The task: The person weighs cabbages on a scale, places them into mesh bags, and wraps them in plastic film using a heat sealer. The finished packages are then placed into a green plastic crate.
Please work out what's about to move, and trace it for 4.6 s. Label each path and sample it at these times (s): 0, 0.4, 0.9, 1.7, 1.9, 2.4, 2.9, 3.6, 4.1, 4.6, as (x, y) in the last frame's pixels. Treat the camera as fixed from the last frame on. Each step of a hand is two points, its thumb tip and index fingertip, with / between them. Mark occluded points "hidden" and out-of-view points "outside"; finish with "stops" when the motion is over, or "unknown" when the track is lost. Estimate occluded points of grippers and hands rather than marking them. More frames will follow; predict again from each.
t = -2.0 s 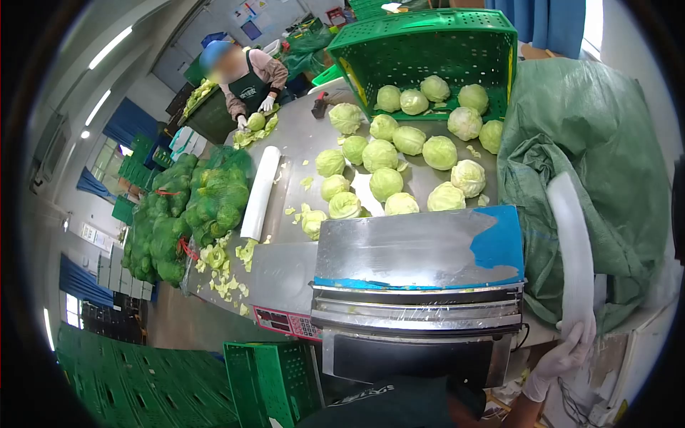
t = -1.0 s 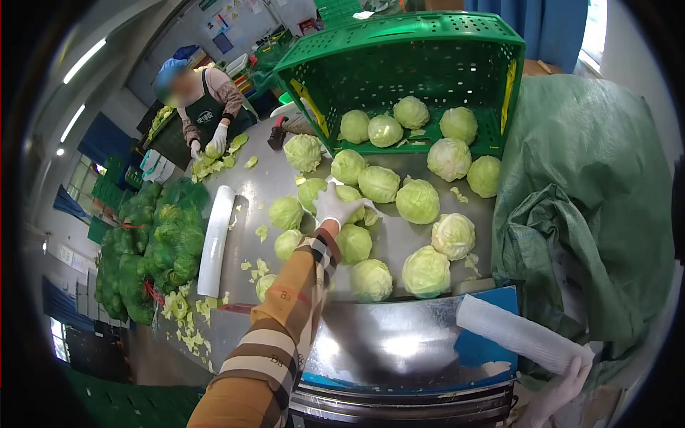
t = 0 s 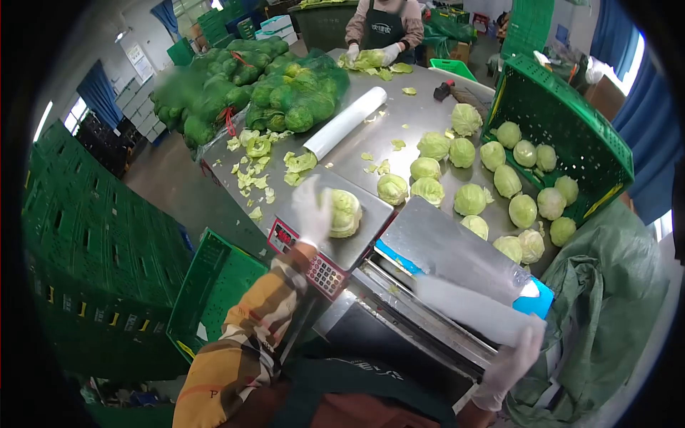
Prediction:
large pale green cabbage: (340, 213) (333, 213) (333, 213) (333, 213) (333, 213) (333, 213) (320, 207) (387, 302) (483, 282) (477, 286)
white foam mesh sleeve: (474, 310) (312, 354) (326, 364) (283, 317) (262, 325) (336, 238) (302, 226) (390, 296) (476, 281) (473, 283)
left hand: (330, 194)/(320, 184) (376, 271)/(401, 252) (319, 291)/(343, 264) (299, 275)/(312, 277) (286, 248)/(290, 265) (298, 218)/(301, 223) (317, 223)/(324, 206) (381, 287)/(405, 280) (462, 256)/(468, 260) (441, 261)/(440, 256)
right hand: (526, 329)/(528, 314) (370, 294)/(377, 283) (337, 295)/(342, 290) (353, 279)/(337, 280) (322, 311)/(312, 310) (386, 222)/(380, 219) (317, 216)/(308, 214) (420, 274)/(411, 278) (501, 296)/(506, 281) (513, 320)/(520, 308)

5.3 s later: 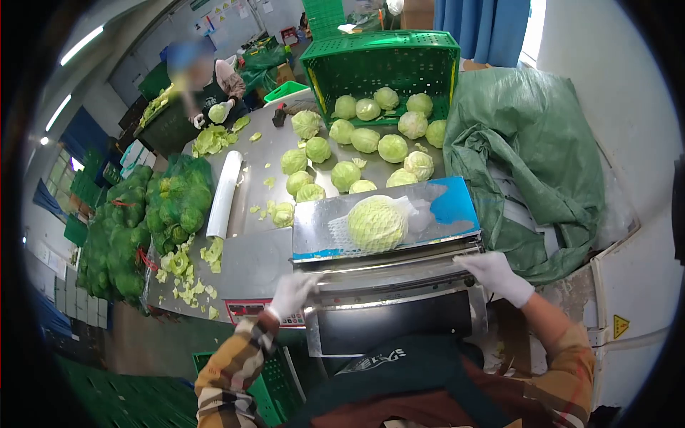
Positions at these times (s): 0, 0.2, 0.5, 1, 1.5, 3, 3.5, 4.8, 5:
large pale green cabbage: (377, 224) (377, 224) (377, 224) (393, 266) (387, 322) (320, 393) (334, 413) hidden hidden
white foam mesh sleeve: (371, 225) (371, 225) (371, 225) (393, 266) (387, 323) (320, 393) (334, 413) hidden hidden
sheet of clear plastic film: (387, 274) (386, 265) (366, 217) (393, 268) (399, 322) (333, 390) (345, 412) hidden hidden
left hand: (314, 280)/(321, 276) (269, 271)/(283, 266) (322, 198)/(323, 189) (368, 261)/(366, 251) (343, 327)/(362, 334) (297, 349)/(301, 348) (254, 399)/(258, 395) (267, 190)/(240, 199) (282, 187)/(253, 196)
right hand: (463, 265)/(458, 259) (500, 241)/(488, 242) (415, 203)/(418, 164) (416, 256)/(408, 254) (439, 329)/(433, 318) (294, 382)/(293, 372) outside/(278, 425) (548, 225)/(552, 225) (561, 241)/(563, 241)

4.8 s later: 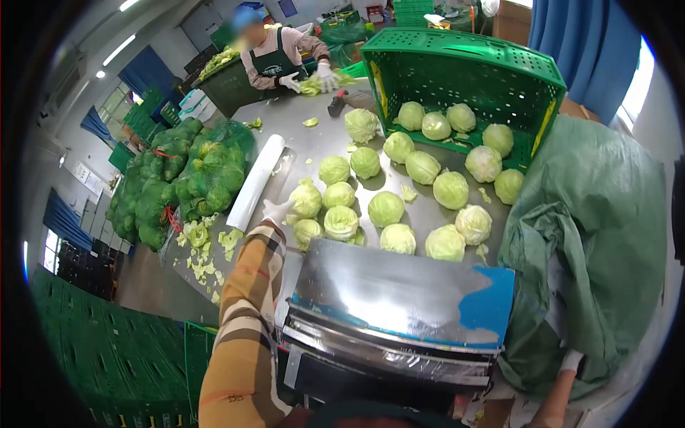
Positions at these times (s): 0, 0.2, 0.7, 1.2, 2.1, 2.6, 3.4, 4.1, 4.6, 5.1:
pale green cabbage: (305, 199) (302, 195) (279, 204) (254, 271) (245, 271) (245, 271) (246, 341) (398, 313) (384, 318) (384, 318)
white foam mesh sleeve: hidden hidden (606, 381) (338, 348) (233, 378) (240, 287) (240, 336) (389, 314) (384, 318) (384, 318)
sheet of clear plastic film: hidden hidden hidden hidden hidden hidden hidden hidden (376, 362) (357, 386)
left hand: (294, 199)/(265, 197) (313, 197)/(282, 196) (273, 204)/(256, 195) (246, 284)/(219, 253) (202, 324)/(207, 330) (233, 288)/(241, 286) (241, 312)/(261, 310) (374, 295)/(386, 288) (303, 335)/(319, 330) (265, 357)/(282, 354)
right hand: (579, 332)/(583, 332) (582, 352)/(584, 351) (595, 393)/(603, 381) (404, 362)/(406, 355) (243, 345)/(243, 343) (235, 250)/(246, 250) (241, 289)/(244, 304) (423, 313)/(436, 293) (474, 375)/(455, 359) (463, 421)/(462, 412)

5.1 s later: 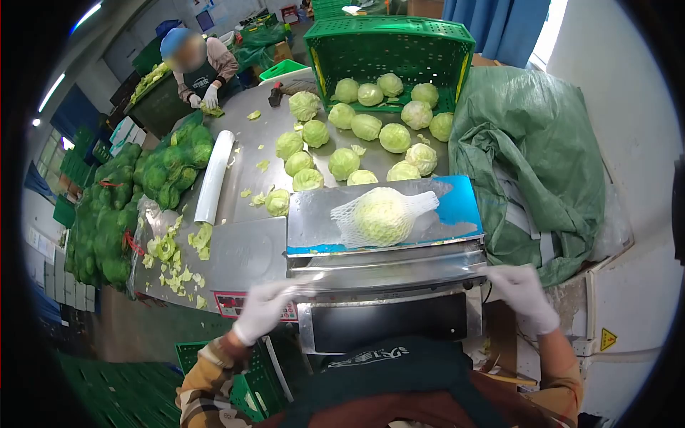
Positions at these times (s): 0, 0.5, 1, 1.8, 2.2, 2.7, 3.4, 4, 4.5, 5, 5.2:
pale green cabbage: (382, 216) (380, 210) (393, 313) (373, 330) (373, 330) (355, 344) (316, 347) (320, 392) (250, 363) (224, 372) (216, 374)
white foam mesh sleeve: (382, 216) (380, 210) (393, 313) (373, 330) (373, 330) (355, 344) (316, 347) (320, 392) (250, 363) (224, 372) (216, 374)
sheet of clear plastic film: (391, 273) (385, 211) (395, 309) (388, 315) (377, 325) (366, 330) (321, 342) (327, 393) (251, 363) (225, 372) (216, 374)
left hand: (293, 286)/(307, 281) (373, 246)/(358, 189) (370, 293)/(383, 311) (316, 318)/(322, 324) (301, 323)/(305, 329) (284, 321)/(290, 332) (295, 312)/(297, 316) (334, 357)/(325, 358) (266, 363)/(254, 352) (189, 325)/(193, 316) (252, 221)/(237, 201)
right hand: (490, 273)/(484, 268) (403, 244)/(399, 186) (415, 303)/(411, 322) (450, 317)/(456, 295) (439, 331)/(452, 301) (435, 310)/(430, 311) (322, 319)/(320, 315) (259, 400)/(262, 385) (344, 279)/(336, 272) (397, 170)/(396, 165) (323, 163)/(320, 145)

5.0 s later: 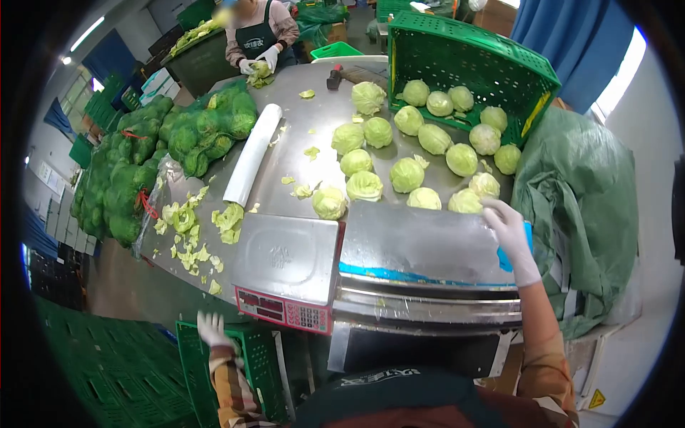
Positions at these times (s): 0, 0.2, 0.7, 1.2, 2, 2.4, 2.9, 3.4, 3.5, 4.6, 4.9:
small pale green cabbage: (330, 202) (330, 202) (306, 180) (263, 254) (268, 258) (264, 263) stops
small pale green cabbage: (356, 163) (356, 163) (353, 161) (297, 235) (304, 247) stops
white foam mesh sleeve: hidden hidden hidden hidden hidden (592, 303) (574, 302) (542, 307) (463, 340) outside outside
left hand: (201, 315)/(205, 305) (301, 223)/(286, 196) (305, 175)/(304, 170) (246, 240)/(256, 249) (280, 276)/(255, 242) (243, 266)/(224, 247) (269, 268)/(260, 251) (434, 298)/(418, 255) (408, 315)/(377, 259) (299, 330)/(299, 294) (285, 328)/(298, 307)
right hand: (483, 211)/(480, 204) (395, 174)/(394, 153) (350, 171)/(354, 147) (282, 222)/(311, 228) (287, 271)/(296, 225) (515, 229)/(513, 225) (564, 306)/(568, 307) (518, 323)/(511, 315) (455, 347)/(443, 333) (323, 313)/(322, 298) (309, 316)/(308, 312)

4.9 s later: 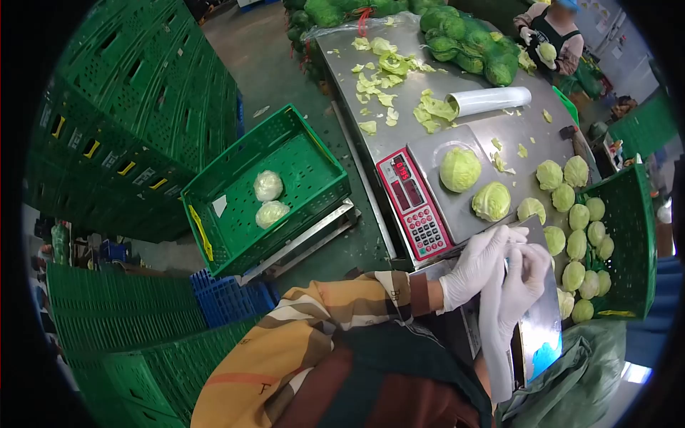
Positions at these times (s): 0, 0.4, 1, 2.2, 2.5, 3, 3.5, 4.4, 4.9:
small pale green cabbage: (460, 169) (460, 169) (460, 169) (460, 169) (460, 169) (460, 169) (457, 182) (496, 337) (537, 293)
small pale green cabbage: (491, 201) (491, 201) (491, 201) (491, 201) (491, 201) (491, 201) (510, 212) (507, 378) (546, 324)
white foam mesh sleeve: (493, 321) (464, 262) (533, 228) (542, 224) (535, 186) (512, 189) (530, 183) (554, 361) (582, 333)
left hand: (512, 239)/(521, 237) (482, 217)/(487, 236) (463, 190)/(475, 203) (477, 195)/(482, 215) (454, 126)/(468, 137) (449, 157)/(444, 157) (461, 150)/(478, 166) (522, 318)/(520, 316) (549, 289)/(548, 276)
right hand: (517, 249)/(518, 246) (486, 278)/(475, 266) (519, 257)/(519, 266) (527, 213)/(516, 204) (516, 238)/(506, 244) (519, 198)/(516, 212) (534, 193)/(515, 202) (546, 347)/(541, 331) (573, 313)/(571, 307)

